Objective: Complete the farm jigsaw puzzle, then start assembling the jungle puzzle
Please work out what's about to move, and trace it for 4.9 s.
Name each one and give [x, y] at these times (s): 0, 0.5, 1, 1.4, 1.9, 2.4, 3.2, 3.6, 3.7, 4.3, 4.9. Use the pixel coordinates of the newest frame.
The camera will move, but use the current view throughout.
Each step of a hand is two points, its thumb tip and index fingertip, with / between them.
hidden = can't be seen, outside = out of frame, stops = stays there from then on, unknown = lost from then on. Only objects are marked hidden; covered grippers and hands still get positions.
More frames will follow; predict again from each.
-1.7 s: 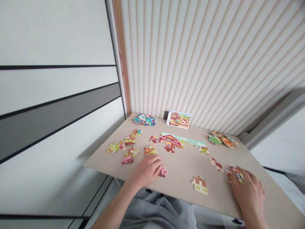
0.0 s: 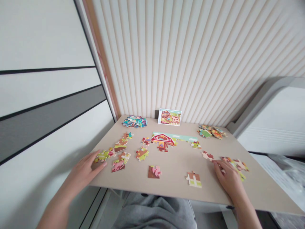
green field puzzle piece: [102, 156] [103, 155] [106, 153] [139, 152] [167, 159] [180, 141] stops
left hand: [103, 163]/[99, 151] [103, 160]/[103, 149] [108, 158]/[104, 147] [138, 157]/[137, 144] [166, 165]/[167, 149] [162, 144]/[165, 142] [151, 140]/[154, 140] [151, 141]/[154, 141] [151, 141]/[154, 141] [149, 141]/[152, 142] [137, 151]/[140, 146]
right hand: [215, 165]/[213, 163] [214, 165]/[212, 163] [213, 165]/[211, 162] [214, 165]/[212, 162] [180, 162]/[176, 154] [185, 144]/[184, 139] [182, 144]/[181, 138] [180, 144]/[177, 144] [184, 142]/[181, 141] [199, 141]/[195, 142] [198, 142]/[194, 142]

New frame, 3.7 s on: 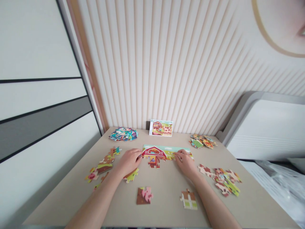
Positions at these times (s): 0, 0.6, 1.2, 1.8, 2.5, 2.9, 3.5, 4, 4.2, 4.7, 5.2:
left hand: [141, 156]/[145, 155] [139, 156]/[142, 157] [124, 170]/[128, 164] [126, 181]/[129, 168] [126, 180]/[130, 169] [126, 179]/[130, 170] [126, 179]/[130, 170] [130, 180]/[131, 173] [131, 182]/[132, 174] [131, 182]/[132, 174] [116, 171]/[115, 160]
right hand: [177, 155]/[174, 154] [192, 153]/[188, 154] [190, 154]/[187, 154] [189, 155]/[186, 155] [188, 156]/[185, 156] [188, 156]/[185, 155] [188, 156]/[184, 156] [187, 157]/[182, 157] [187, 157]/[181, 157] stops

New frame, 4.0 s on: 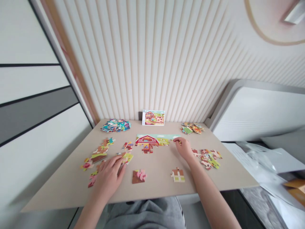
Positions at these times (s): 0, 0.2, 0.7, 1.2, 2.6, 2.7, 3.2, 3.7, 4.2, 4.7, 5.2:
brown and green fence puzzle piece: [102, 150] [102, 150] [102, 150] hidden [103, 156] [103, 155] [81, 152] [90, 151] [105, 157] [102, 152] [93, 152]
left hand: [125, 166]/[126, 159] [126, 167]/[127, 160] [126, 167]/[127, 160] [111, 159]/[109, 150] [108, 159]/[103, 154] [108, 160]/[103, 155] [85, 152]/[77, 150] [95, 153]/[88, 145] [108, 160]/[106, 149] [105, 155]/[102, 148] [94, 153]/[89, 149]

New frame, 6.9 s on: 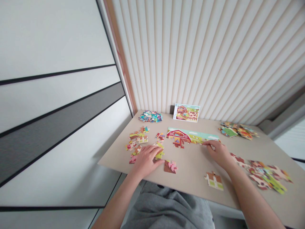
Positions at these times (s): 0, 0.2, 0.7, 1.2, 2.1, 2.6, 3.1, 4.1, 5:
red barn door puzzle piece with chicken: [257, 166] [257, 166] [257, 166] [257, 166] [257, 166] [257, 165] [239, 157] [190, 147] [185, 143]
left hand: [162, 160]/[163, 149] [158, 153]/[160, 148] stops
right hand: [208, 146]/[203, 145] [208, 146]/[203, 145] [210, 144]/[204, 143] [245, 171]/[235, 165] [279, 181]/[276, 173] [251, 166]/[255, 158] [236, 161]/[235, 148] [194, 150]/[192, 143] [188, 150]/[183, 146]

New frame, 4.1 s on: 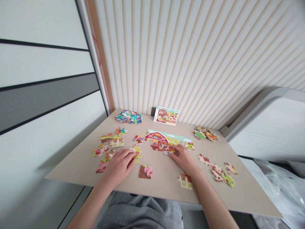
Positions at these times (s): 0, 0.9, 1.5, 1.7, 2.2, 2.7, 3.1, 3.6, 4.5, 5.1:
green pasture puzzle piece: [229, 179] [229, 179] [229, 179] [229, 179] [229, 179] [229, 179] [229, 179] [224, 170] [209, 155] [182, 144]
right hand: [170, 153]/[169, 146] [165, 153]/[160, 149] [168, 153]/[163, 151] [168, 152]/[163, 150] [175, 149]/[171, 146] [187, 148]/[188, 145] [188, 147]/[185, 142] [219, 170]/[219, 163] [215, 155]/[212, 152] [188, 147]/[187, 145]

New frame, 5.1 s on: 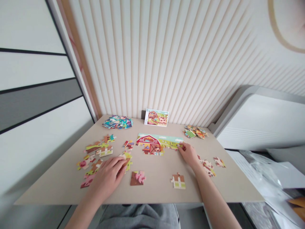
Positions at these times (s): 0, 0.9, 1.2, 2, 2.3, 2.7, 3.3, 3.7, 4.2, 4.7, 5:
left hand: [125, 167]/[127, 162] [125, 167]/[127, 162] [125, 167]/[127, 162] [124, 167]/[128, 162] [124, 167]/[127, 162] [124, 166]/[127, 162] [127, 171]/[128, 160] [125, 169]/[126, 156] [124, 169]/[130, 158] [124, 168]/[130, 157] [123, 168]/[128, 154]
right hand: [179, 147]/[179, 145] [174, 148]/[175, 142] [175, 148]/[175, 142] [175, 148]/[176, 141] [176, 148]/[176, 143] [178, 148]/[175, 143] [184, 147]/[181, 145] [183, 147]/[180, 146] [193, 144]/[190, 140] [220, 168]/[217, 164] [207, 169]/[208, 163]

